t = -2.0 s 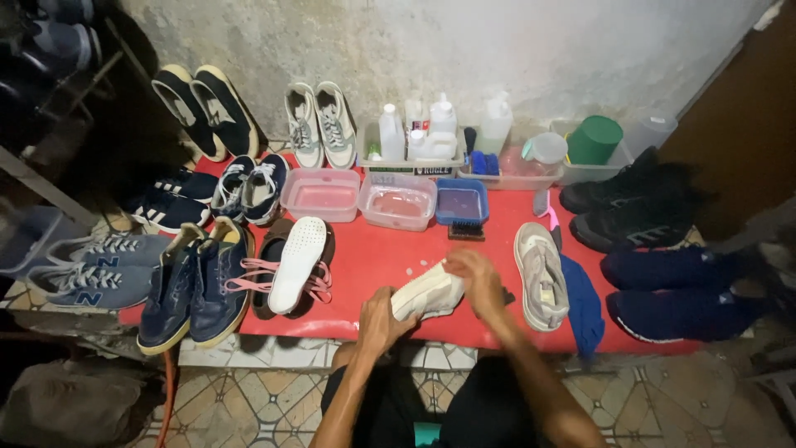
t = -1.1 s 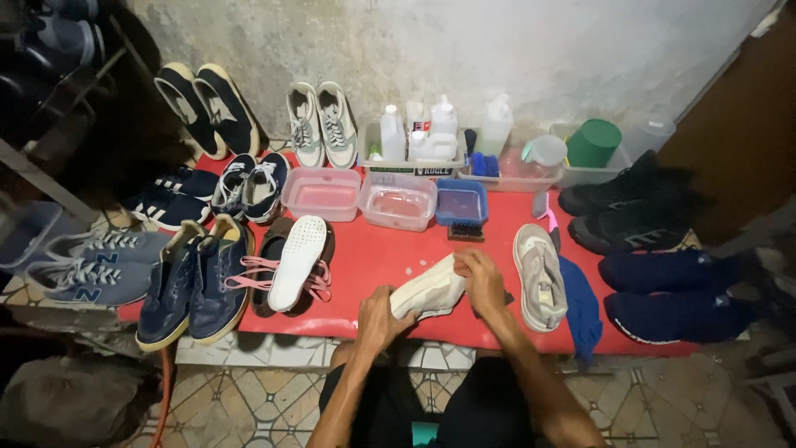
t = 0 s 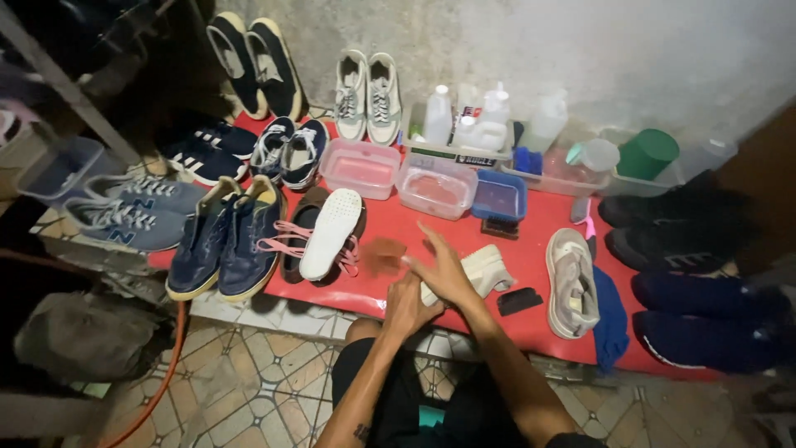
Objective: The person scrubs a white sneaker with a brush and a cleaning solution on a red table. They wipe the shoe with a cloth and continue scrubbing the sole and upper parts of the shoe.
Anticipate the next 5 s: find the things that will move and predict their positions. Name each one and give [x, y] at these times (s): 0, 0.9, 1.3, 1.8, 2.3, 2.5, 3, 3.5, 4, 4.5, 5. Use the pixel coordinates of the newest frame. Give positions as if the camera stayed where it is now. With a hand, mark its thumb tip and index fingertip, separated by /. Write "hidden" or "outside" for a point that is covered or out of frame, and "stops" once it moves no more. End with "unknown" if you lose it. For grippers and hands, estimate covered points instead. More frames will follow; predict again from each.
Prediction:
white sneaker: [475, 274] [474, 256] [448, 255] [442, 273] [439, 283] [439, 285] [439, 279] [442, 279] [454, 253] [465, 252] [463, 253]
black scrub brush: [519, 301] [519, 301] [519, 301] [517, 298] [486, 202] [459, 166] [448, 166] [453, 159] [503, 200] [508, 234] [511, 243]
left hand: [441, 306]/[424, 280] [467, 297]/[433, 230] [451, 280]/[422, 234] [449, 292]/[415, 252] [437, 301]/[411, 263] [427, 300]/[409, 267] [437, 292]/[410, 262] [439, 292]/[415, 260] [456, 273]/[431, 234] [463, 277]/[442, 234] [462, 280]/[441, 235]
right hand: [404, 263]/[418, 223] [465, 271]/[503, 253] [489, 279]/[507, 256] [508, 302]/[531, 298] [486, 214]/[499, 191] [461, 180]/[467, 157] [452, 181]/[457, 160] [453, 179]/[467, 156] [505, 215]/[519, 185] [506, 239]/[511, 230] [499, 261]/[505, 213]

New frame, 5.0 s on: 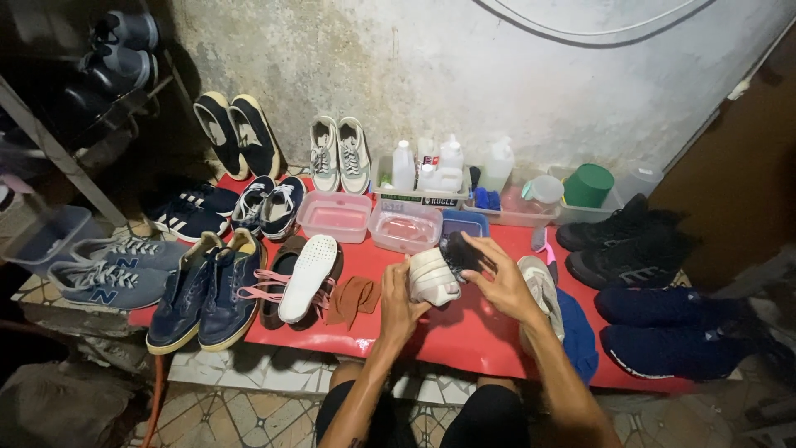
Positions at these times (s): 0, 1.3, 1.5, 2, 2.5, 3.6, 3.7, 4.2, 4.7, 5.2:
black scrub brush: [463, 251] [459, 253] [455, 257] [435, 270] [435, 268] [464, 251] [437, 270] [448, 261] stops
right hand: [461, 275]/[461, 234] [436, 273]/[447, 241] [435, 280]/[445, 249] [427, 289]/[423, 265] [422, 288]/[423, 260] [442, 267]/[458, 241] [422, 294]/[428, 263] [430, 284]/[448, 255] [431, 282]/[448, 253] [428, 278]/[439, 250]

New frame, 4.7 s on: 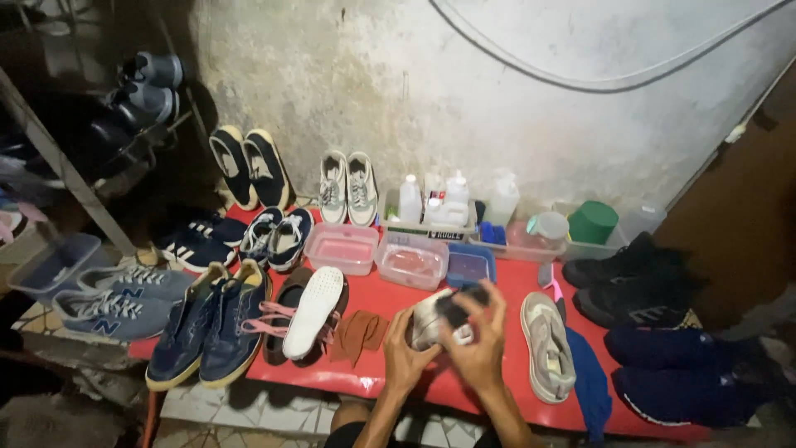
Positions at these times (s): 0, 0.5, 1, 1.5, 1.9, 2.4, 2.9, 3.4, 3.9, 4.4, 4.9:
black scrub brush: [463, 304] [459, 304] [464, 300] [469, 297] [458, 307] [447, 321] [442, 333] [462, 313] [470, 306] [471, 304] [477, 300]
right hand: [439, 327]/[456, 298] [435, 323]/[447, 295] [441, 316]/[450, 292] [447, 311]/[459, 289] [435, 324]/[444, 299] [431, 343]/[435, 320] [429, 351]/[428, 331] [442, 331]/[460, 307] [465, 313]/[477, 297] [461, 308]/[473, 292] [454, 310]/[471, 287]

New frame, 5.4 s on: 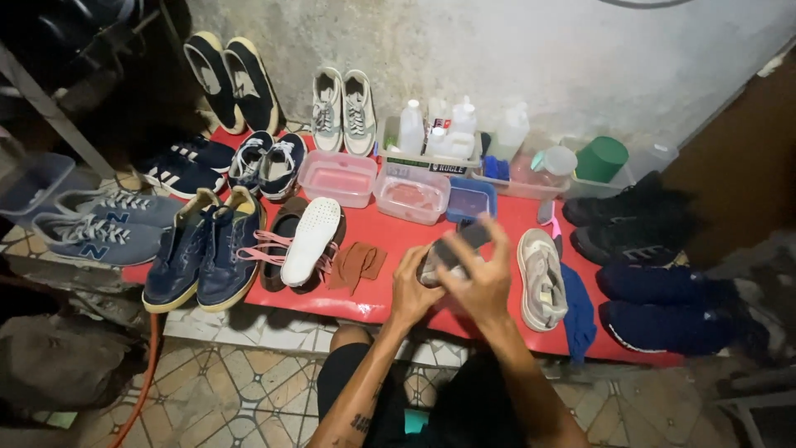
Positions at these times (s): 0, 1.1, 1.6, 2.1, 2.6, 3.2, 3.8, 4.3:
black scrub brush: [461, 244] [482, 249] [490, 245] [479, 245] stops
right hand: [440, 259]/[447, 235] [449, 258]/[469, 237] [459, 254]/[482, 235] [464, 253]/[483, 236] [482, 248]/[484, 233] stops

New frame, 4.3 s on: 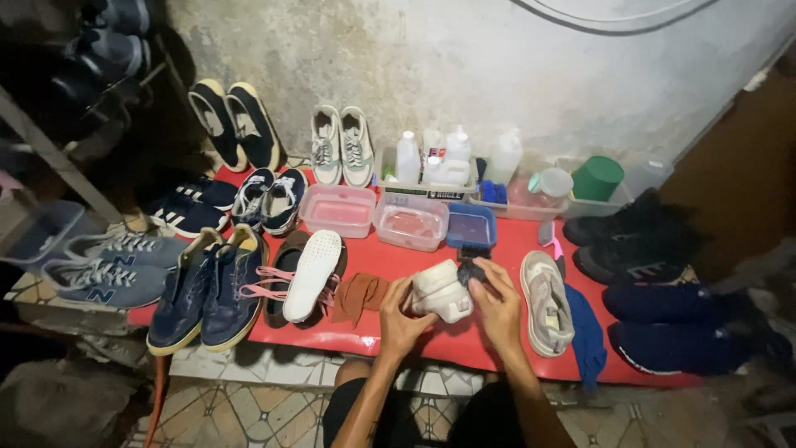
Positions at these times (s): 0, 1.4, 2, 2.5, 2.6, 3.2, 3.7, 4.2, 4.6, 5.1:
black scrub brush: [471, 273] [449, 290] [440, 291] [445, 299] [467, 287] [486, 280] [465, 289] [456, 294] [473, 277] [465, 275]
left hand: [441, 315]/[421, 277] [447, 317]/[431, 279] [449, 313]/[434, 282] [455, 316]/[438, 279] [451, 321]/[434, 278] [448, 319]/[427, 280] stops
right hand: [472, 280]/[475, 263] [430, 306]/[439, 278] [425, 305]/[424, 283] [427, 315]/[427, 297] [449, 294]/[458, 277] [461, 291]/[481, 275] [453, 301]/[465, 280] [437, 317]/[453, 288] [460, 295]/[473, 272] [460, 284]/[467, 266]

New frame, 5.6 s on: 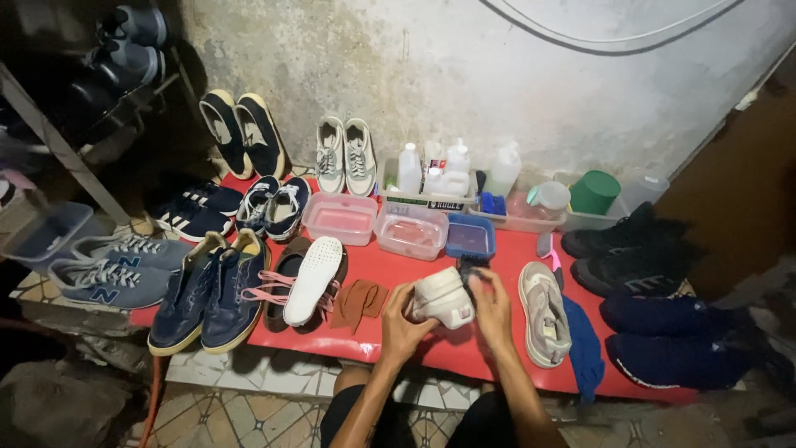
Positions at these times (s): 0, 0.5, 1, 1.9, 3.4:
black scrub brush: [469, 275] [475, 281] [475, 275] [464, 283] [455, 288]
right hand: [474, 280]/[473, 271] [483, 286]/[480, 273] [474, 279]/[477, 268] [445, 299]/[453, 280] [435, 312]/[459, 282]

